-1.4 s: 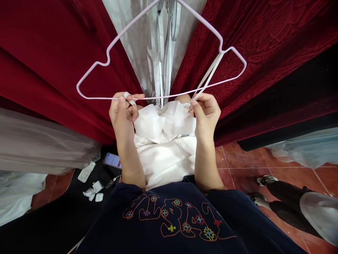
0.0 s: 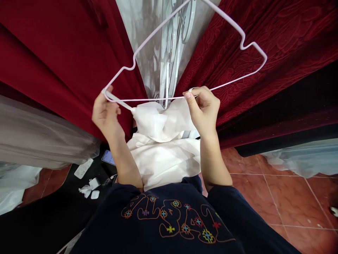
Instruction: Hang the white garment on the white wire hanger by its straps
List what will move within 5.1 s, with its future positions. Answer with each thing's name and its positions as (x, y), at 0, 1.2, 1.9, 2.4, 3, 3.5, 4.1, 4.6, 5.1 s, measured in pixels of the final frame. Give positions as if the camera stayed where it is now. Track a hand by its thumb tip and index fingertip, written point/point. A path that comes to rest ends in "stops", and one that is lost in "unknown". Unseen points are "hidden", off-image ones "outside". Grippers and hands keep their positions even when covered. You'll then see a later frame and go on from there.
pale pink wire hanger: (186, 51) (178, 52) (179, 50) (186, 53) (183, 53) (168, 54) (164, 52) (170, 54) (179, 52)
white garment with straps: (165, 143) (169, 141) (170, 141) (168, 141) (167, 140) (166, 143) (169, 141) (170, 139) (172, 142)
left hand: (113, 97)/(108, 89) (69, 89)/(108, 101) (71, 90)/(108, 99) (90, 92)/(124, 100) (28, 74)/(87, 59) (136, 94)/(145, 98) (126, 87)/(136, 101) (131, 91)/(139, 105) (135, 92)/(142, 105)
right hand: (187, 94)/(185, 100) (253, 88)/(257, 71) (231, 56)/(244, 49) (178, 98)/(173, 95) (175, 97)/(172, 98) (166, 99)/(162, 98) (207, 80)/(205, 78) (247, 64)/(265, 40) (215, 85)/(212, 80)

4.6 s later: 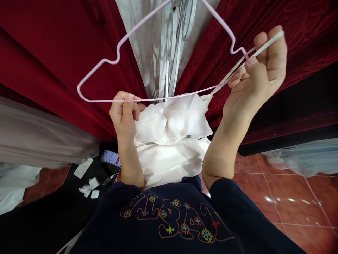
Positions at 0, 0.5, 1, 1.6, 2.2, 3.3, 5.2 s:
pale pink wire hanger: (170, 51) (179, 49) (187, 50) (181, 49) (186, 48) (179, 48) (171, 50)
left hand: (129, 90)/(138, 104) (133, 91)/(140, 104) (125, 103)/(115, 89) (119, 99)/(95, 71) (103, 81)/(106, 77) (102, 87)/(111, 95) (116, 86)/(134, 101)
right hand: (250, 62)/(269, 37) (216, 83)/(213, 79) (198, 88)/(195, 87) (191, 89)/(188, 88) (193, 90)/(189, 89) (229, 59)/(255, 50) unknown

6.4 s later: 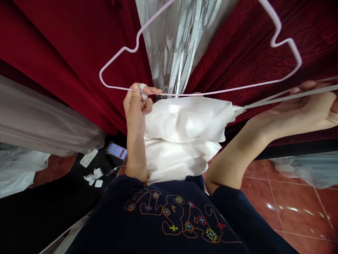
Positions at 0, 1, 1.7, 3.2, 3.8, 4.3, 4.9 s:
pale pink wire hanger: (201, 47) (208, 42) (211, 40) (199, 39) (197, 39) (196, 39) (202, 38)
left hand: (130, 76)/(146, 96) (100, 99)/(108, 91) (102, 90)/(97, 80) (113, 80)/(127, 89) (112, 79)/(124, 88) (111, 79)/(124, 87) (117, 75)/(127, 89)

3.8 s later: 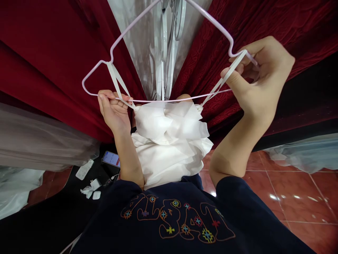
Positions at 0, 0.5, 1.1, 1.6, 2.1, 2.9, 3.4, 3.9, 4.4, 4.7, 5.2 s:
pale pink wire hanger: (171, 51) (171, 51) (174, 50) (180, 49) (171, 50) (156, 51) (156, 53) (158, 53) (185, 50) (178, 48) (179, 48)
white garment with straps: (170, 143) (171, 142) (169, 142) (164, 143) (162, 141) (168, 144) (168, 140) (165, 144) stops
left hand: (97, 92)/(110, 99) (96, 92)/(110, 99) (101, 89)/(112, 100) (109, 92)/(124, 99) (24, 86)/(63, 68) (120, 83)/(133, 103) (117, 83)/(132, 104) (128, 87)/(137, 99) (93, 100)/(93, 96) (120, 84)/(109, 72) (99, 80)/(114, 93)
right hand: (212, 77)/(230, 66) (215, 71)/(231, 38) (226, 70)/(252, 27) (173, 100)/(171, 99) (171, 97)/(170, 99) unknown

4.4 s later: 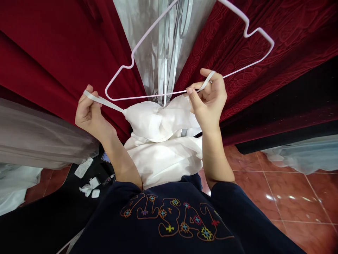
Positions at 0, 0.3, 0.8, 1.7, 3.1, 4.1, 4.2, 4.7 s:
pale pink wire hanger: (190, 48) (183, 46) (185, 46) (181, 47) (184, 47) (177, 47) (169, 48) (166, 49)
left hand: (95, 97)/(95, 93) (123, 81)/(113, 68) (102, 77)/(117, 91) (81, 86)/(113, 102) (105, 87)/(120, 96) (91, 97)/(98, 89) (111, 96)/(118, 92) (126, 92)/(133, 100)
right hand: (188, 90)/(199, 74) (185, 92)/(195, 79) (185, 94)/(194, 79) (225, 57)/(237, 54) (182, 96)/(180, 94) (180, 95)/(175, 94) (177, 95)/(173, 94) (183, 94)/(179, 93)

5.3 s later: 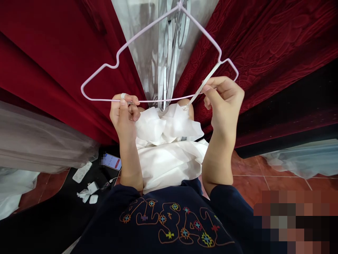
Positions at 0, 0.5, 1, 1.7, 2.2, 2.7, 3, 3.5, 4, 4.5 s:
pale pink wire hanger: (167, 55) (169, 56) (176, 54) (176, 58) (176, 58) (184, 57) (172, 56) (173, 56) (177, 57) (179, 56)
left hand: (124, 91)/(129, 102) (124, 90)/(128, 103) (129, 91)/(131, 103) (102, 110)/(100, 102) (131, 83)/(127, 83) (91, 89)/(114, 101) (74, 78)/(98, 95) (83, 79)/(98, 93) (84, 76)/(103, 94) (138, 104)/(141, 105)
right hand: (205, 85)/(203, 86) (231, 67)/(235, 55) (216, 89)/(222, 70) (181, 101)/(188, 74) (180, 101)/(188, 76) (189, 90)/(204, 66) (235, 83)/(249, 75) (215, 72)/(224, 60) (183, 108)/(181, 98) (179, 98)/(176, 98)

